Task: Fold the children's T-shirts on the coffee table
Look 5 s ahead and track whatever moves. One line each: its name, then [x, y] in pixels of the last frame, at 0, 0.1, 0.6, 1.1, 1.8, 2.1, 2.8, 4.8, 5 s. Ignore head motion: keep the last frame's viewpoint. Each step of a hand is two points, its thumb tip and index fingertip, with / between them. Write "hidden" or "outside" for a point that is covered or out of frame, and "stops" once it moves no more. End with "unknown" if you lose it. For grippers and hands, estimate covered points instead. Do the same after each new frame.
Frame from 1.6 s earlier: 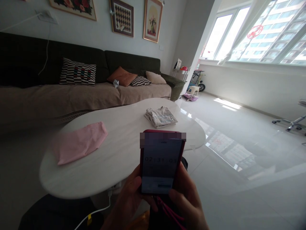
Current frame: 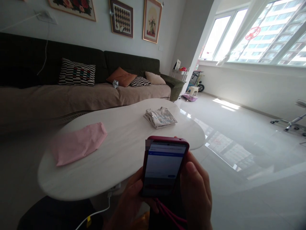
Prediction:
smartphone in magenta case with strap: [164, 168] [163, 167] [161, 166] [162, 167] [162, 166] [162, 167] [162, 167] [194, 155] [193, 141]
left hand: [143, 179]/[154, 170] [143, 180]/[154, 169] [143, 178]/[154, 171] [142, 179]/[154, 170] [142, 178]/[154, 169] [142, 179]/[153, 168] [143, 179]/[156, 167] [154, 182]/[162, 171] [140, 170]/[144, 168]
right hand: [186, 166]/[178, 147] [184, 175]/[179, 156] [176, 180]/[175, 160] [184, 179]/[176, 160] [186, 179]/[175, 160] [186, 179]/[175, 160] [184, 179]/[176, 160] [205, 149]/[185, 144] [189, 138]/[190, 140]

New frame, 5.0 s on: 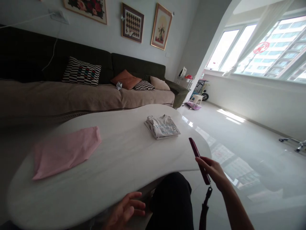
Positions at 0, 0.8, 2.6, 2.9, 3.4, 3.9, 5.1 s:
smartphone in magenta case with strap: [199, 161] [188, 143] hidden [190, 146] [190, 146] [190, 146] [256, 187]
pink children's T-shirt: [67, 151] [68, 149] hidden [138, 106] [120, 172] [123, 171] [123, 159]
left hand: [132, 203]/[138, 194] [93, 148]/[85, 144] [98, 179]/[100, 181] [31, 115]/[31, 99] [81, 212]/[87, 203] [124, 168]/[118, 157] [122, 161]/[120, 152]
right hand: [197, 159]/[197, 161] [182, 141]/[191, 142] [188, 148]/[186, 148] [209, 91]/[210, 86] [173, 178]/[164, 177] [145, 181]/[145, 166] [271, 197]/[244, 174]

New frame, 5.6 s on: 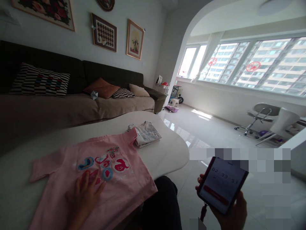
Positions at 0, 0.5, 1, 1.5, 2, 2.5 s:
smartphone in magenta case with strap: [223, 184] [219, 183] [181, 140] [167, 141] stops
pink children's T-shirt: [98, 180] [98, 180] [98, 180] [98, 180] [98, 180] [88, 193]
left hand: [101, 182]/[97, 171] [101, 182]/[97, 171] [100, 183]/[97, 172] [100, 185]/[98, 172] [102, 185]/[98, 172] [84, 178]/[82, 168]
right hand: [242, 189]/[214, 170] [236, 188]/[209, 171] [180, 143]/[183, 141] [163, 140]/[168, 140] [155, 143]/[156, 138] [126, 150]/[127, 146]

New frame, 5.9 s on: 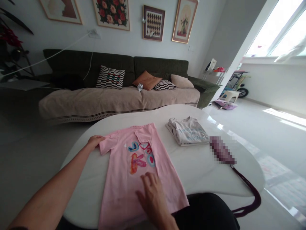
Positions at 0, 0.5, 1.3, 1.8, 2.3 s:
pink children's T-shirt: [137, 169] [137, 170] [152, 166] stops
right hand: [138, 193]/[138, 180] [98, 221]/[97, 215] [153, 200]/[155, 201] unknown

